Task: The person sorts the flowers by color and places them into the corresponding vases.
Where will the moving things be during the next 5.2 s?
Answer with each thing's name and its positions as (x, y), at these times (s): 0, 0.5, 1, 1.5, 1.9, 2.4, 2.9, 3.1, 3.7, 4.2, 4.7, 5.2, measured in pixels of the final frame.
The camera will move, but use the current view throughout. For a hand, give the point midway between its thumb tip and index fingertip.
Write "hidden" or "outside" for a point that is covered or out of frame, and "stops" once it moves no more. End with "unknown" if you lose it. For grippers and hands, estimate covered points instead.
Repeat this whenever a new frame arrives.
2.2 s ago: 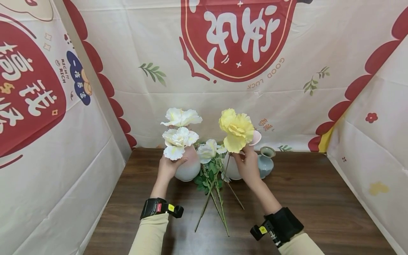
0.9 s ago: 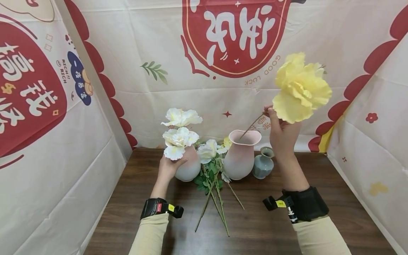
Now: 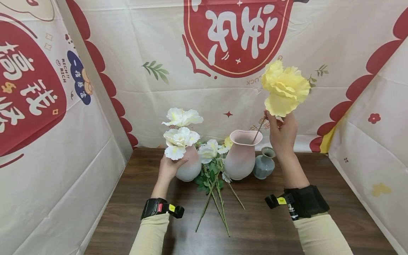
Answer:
yellow artificial flower: (285, 89) (240, 136) stops
yellow artificial flower: (228, 142) hidden hidden hidden hidden hidden hidden hidden hidden hidden (223, 152) (223, 132)
right hand: (277, 107) (271, 131) (269, 137) (269, 149) (263, 160) (249, 169) (234, 178) (230, 178) (224, 178) (223, 177) (223, 176) (220, 174)

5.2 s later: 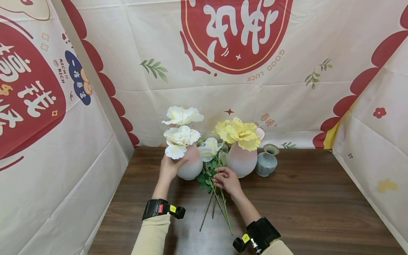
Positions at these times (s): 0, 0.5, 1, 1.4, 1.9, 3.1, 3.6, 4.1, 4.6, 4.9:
yellow artificial flower: (224, 130) (219, 121) (219, 111) (219, 102) (232, 84) (315, 10) (325, 11) (324, 14) (310, 26) (307, 31)
right hand: (222, 173) (219, 169) (219, 163) (221, 158) (232, 146) (270, 108) (277, 100) (276, 99) (273, 103) (273, 104)

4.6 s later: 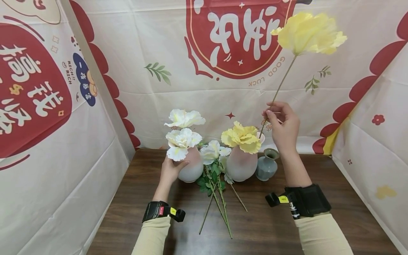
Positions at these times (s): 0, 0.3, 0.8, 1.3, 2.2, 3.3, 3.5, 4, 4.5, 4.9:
yellow artificial flower: (310, 34) (307, 39) (302, 40) (270, 110) (237, 108) stops
right hand: (274, 107) (273, 108) (271, 109) (268, 126) (267, 146) (255, 167) (250, 172) (242, 177) (236, 179) (234, 177)

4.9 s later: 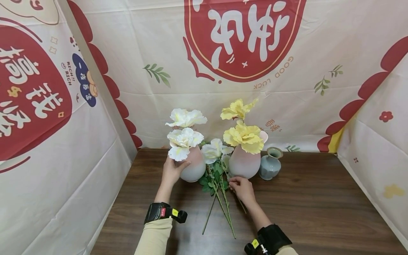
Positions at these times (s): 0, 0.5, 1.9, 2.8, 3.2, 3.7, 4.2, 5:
white artificial flower: (215, 150) (214, 145) (215, 116) (232, 87) (230, 85) (212, 84) (203, 82) (198, 97)
right hand: (236, 182) (235, 179) (227, 157) (214, 131) (213, 124) (206, 124) (200, 122) (201, 128)

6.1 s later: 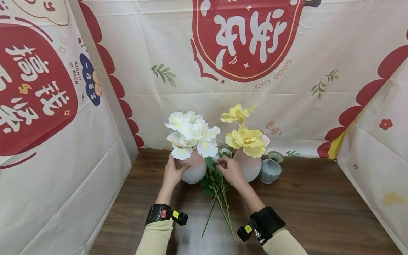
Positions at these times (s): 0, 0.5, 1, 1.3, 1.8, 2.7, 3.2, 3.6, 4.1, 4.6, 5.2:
white artificial flower: (231, 181) (231, 181) (231, 181) (226, 164) (227, 165) (226, 164) (225, 160) (225, 154) (225, 151) (226, 147) (235, 127)
right hand: (223, 163) (224, 178) (225, 183) (226, 185) (227, 181) (224, 181) (222, 181) (221, 179) (221, 178) (219, 173) (222, 155)

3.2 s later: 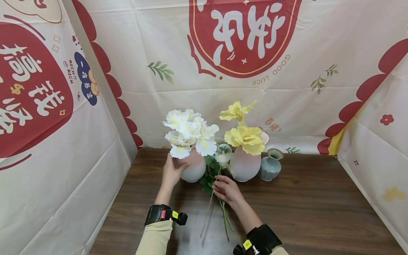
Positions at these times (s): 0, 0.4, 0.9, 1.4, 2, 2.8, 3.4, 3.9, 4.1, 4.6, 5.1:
white artificial flower: (223, 158) (223, 153) (224, 149) (224, 145) (233, 124) (259, 102) (259, 100) (250, 98) (241, 97) (217, 95) (212, 112)
right hand: (222, 179) (220, 178) (220, 176) (218, 172) (220, 153) (228, 124) (229, 118) (222, 117) (217, 118) (206, 120) unknown

